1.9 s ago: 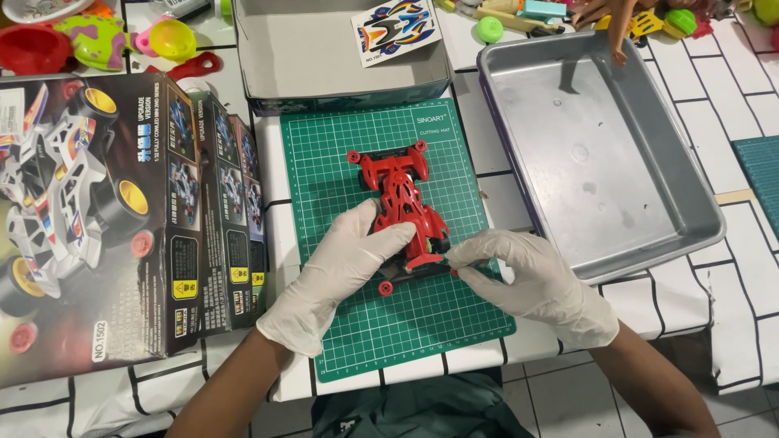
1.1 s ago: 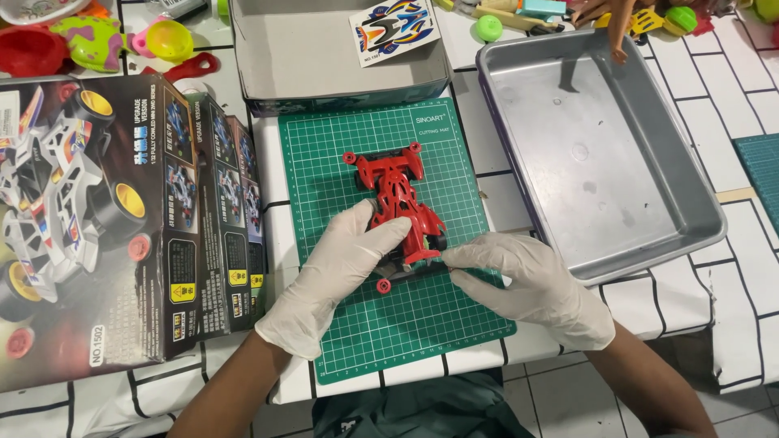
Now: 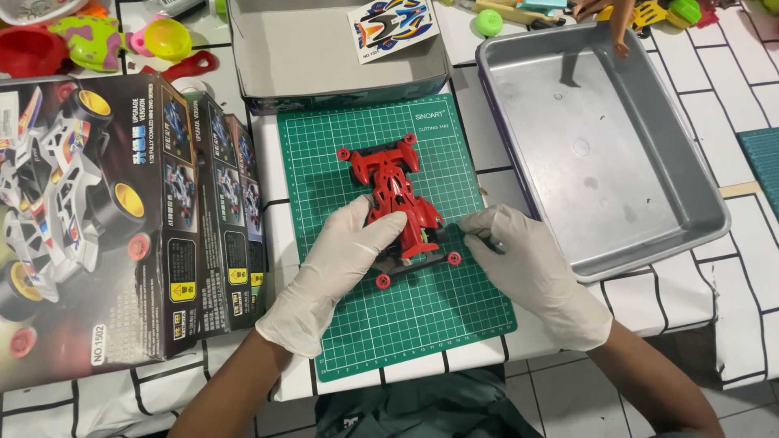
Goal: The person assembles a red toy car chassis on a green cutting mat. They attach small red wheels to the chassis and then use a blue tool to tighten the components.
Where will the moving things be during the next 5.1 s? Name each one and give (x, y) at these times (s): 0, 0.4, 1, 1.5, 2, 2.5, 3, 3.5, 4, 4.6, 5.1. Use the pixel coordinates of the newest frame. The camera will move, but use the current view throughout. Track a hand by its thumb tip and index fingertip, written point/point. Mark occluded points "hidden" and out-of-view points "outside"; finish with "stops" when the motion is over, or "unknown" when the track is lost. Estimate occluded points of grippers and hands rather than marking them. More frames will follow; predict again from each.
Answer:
red toy car chassis: (397, 207) (398, 209) (408, 213) (412, 223) stops
left hand: (412, 213)/(407, 202) (414, 215)/(410, 203) (403, 213)/(392, 214) (394, 213)/(365, 213) (524, 369)/(535, 373) (577, 428)/(535, 403) (584, 379)/(552, 404) (548, 425)/(522, 385) (395, 244)/(371, 208) (371, 229)/(380, 215) (381, 240)/(395, 233)
right hand: (470, 238)/(462, 225) (486, 238)/(479, 215) (661, 279)/(510, 198) (758, 329)/(557, 224) (723, 326)/(625, 170) (676, 246)/(624, 177) (530, 233)/(525, 223) (507, 239)/(498, 235) (488, 235)/(483, 228) (476, 276)/(460, 270) (469, 282)/(453, 274)

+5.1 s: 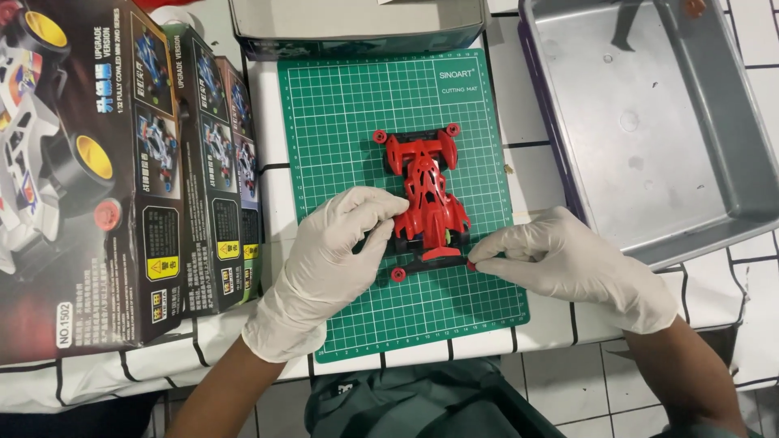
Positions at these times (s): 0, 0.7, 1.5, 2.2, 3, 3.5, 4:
left hand: (388, 219)/(405, 212) (387, 221)/(402, 215) (387, 222)/(402, 216) (388, 222)/(403, 216) (386, 223)/(403, 214) (360, 220)/(419, 191) (382, 239)/(437, 215)

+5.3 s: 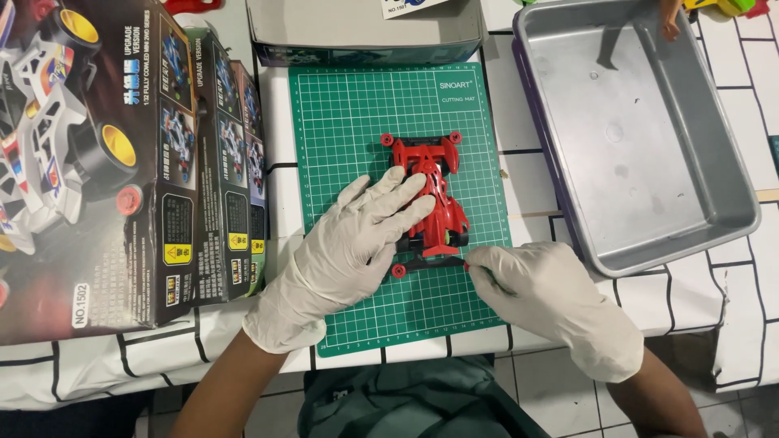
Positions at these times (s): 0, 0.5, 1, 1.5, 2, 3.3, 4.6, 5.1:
red toy car chassis: (427, 202) (427, 202) (427, 202) (435, 197) (435, 193) (419, 184) stops
left hand: (386, 239)/(433, 200) (384, 236)/(430, 201) (379, 234)/(428, 201) (406, 240)/(442, 195) (437, 234)/(459, 171) (450, 214)/(424, 159) stops
right hand: (480, 262)/(474, 262) (476, 271)/(473, 270) (579, 269)/(582, 240) (721, 208)/(707, 224) (698, 206)/(680, 201) (530, 267)/(507, 293) (493, 220)/(492, 212) (492, 222)/(490, 211)

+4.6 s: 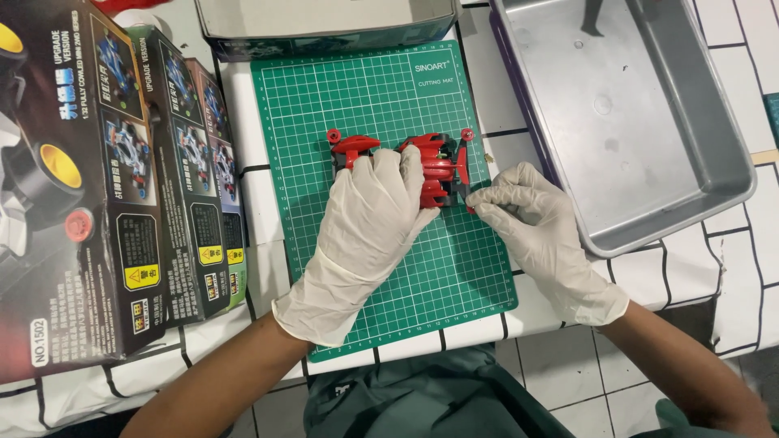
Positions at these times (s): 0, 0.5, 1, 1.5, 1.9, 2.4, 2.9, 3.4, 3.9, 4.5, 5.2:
red toy car chassis: (403, 174) (403, 174) (402, 174) (402, 174) (401, 174) (400, 174) (398, 173) (398, 174) (398, 173) (405, 183) (415, 263)
left hand: (438, 203)/(404, 151) (438, 204)/(402, 151) (439, 204)/(402, 150) (437, 206)/(402, 150) (435, 203)/(400, 152) (432, 205)/(400, 150) (429, 206)/(401, 149) (429, 204)/(399, 149) (429, 205)/(402, 152) (427, 213)/(421, 161) (341, 272)/(425, 272)
right hand: (479, 209)/(478, 200) (478, 211)/(476, 199) (475, 206)/(476, 196) (488, 211)/(474, 191) (481, 204)/(468, 191) (476, 205)/(471, 204) (474, 206)/(475, 205) (472, 203)/(480, 211) (478, 209)/(484, 223) (663, 60)/(648, 54) (643, 74)/(625, 74)

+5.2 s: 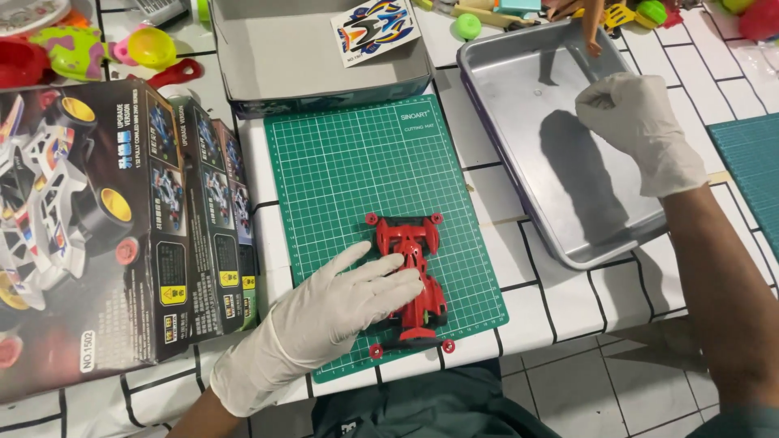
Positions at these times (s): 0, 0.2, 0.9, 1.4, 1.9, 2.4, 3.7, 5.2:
left hand: (342, 292)/(416, 285) (332, 300)/(412, 289) (371, 287)/(401, 278) (354, 286)/(402, 278) (352, 285)/(402, 279) (347, 286)/(401, 277) (344, 287)/(400, 278) (342, 292)/(400, 279)
right hand: (594, 112)/(580, 112) (531, 148)/(522, 148) (439, 225)/(437, 217) (439, 221)/(437, 217) (437, 221)/(435, 219) (436, 222)/(431, 214) (439, 232)/(432, 216) (439, 222)/(430, 220)

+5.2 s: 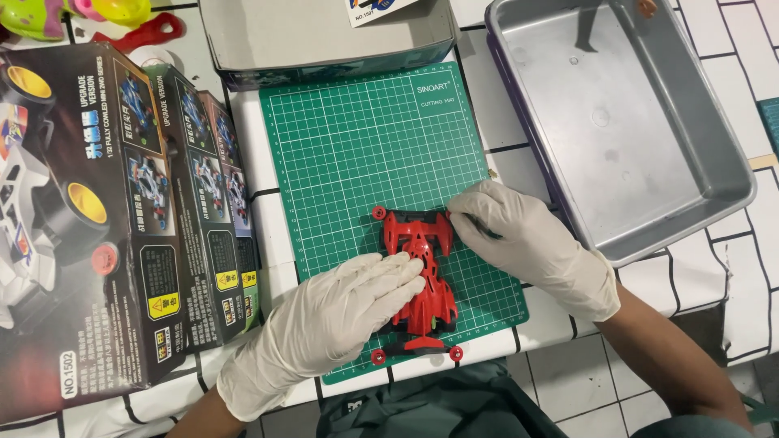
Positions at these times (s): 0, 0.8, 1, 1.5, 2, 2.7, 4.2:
red toy car chassis: (416, 282) (416, 282) (416, 282) (416, 282) (416, 282) (417, 285) (402, 273)
left hand: (353, 292)/(418, 281) (353, 289)/(417, 281) (349, 293)/(417, 280) (376, 295)/(418, 280) (370, 294)/(420, 285) (459, 299)/(382, 273) (415, 303)/(440, 235)
right hand: (460, 214)/(451, 213) (462, 214)/(455, 219) (464, 216)/(448, 206) (461, 214)/(454, 220) (464, 218)/(457, 238) (693, 112)/(687, 114) (573, 200)/(548, 178)

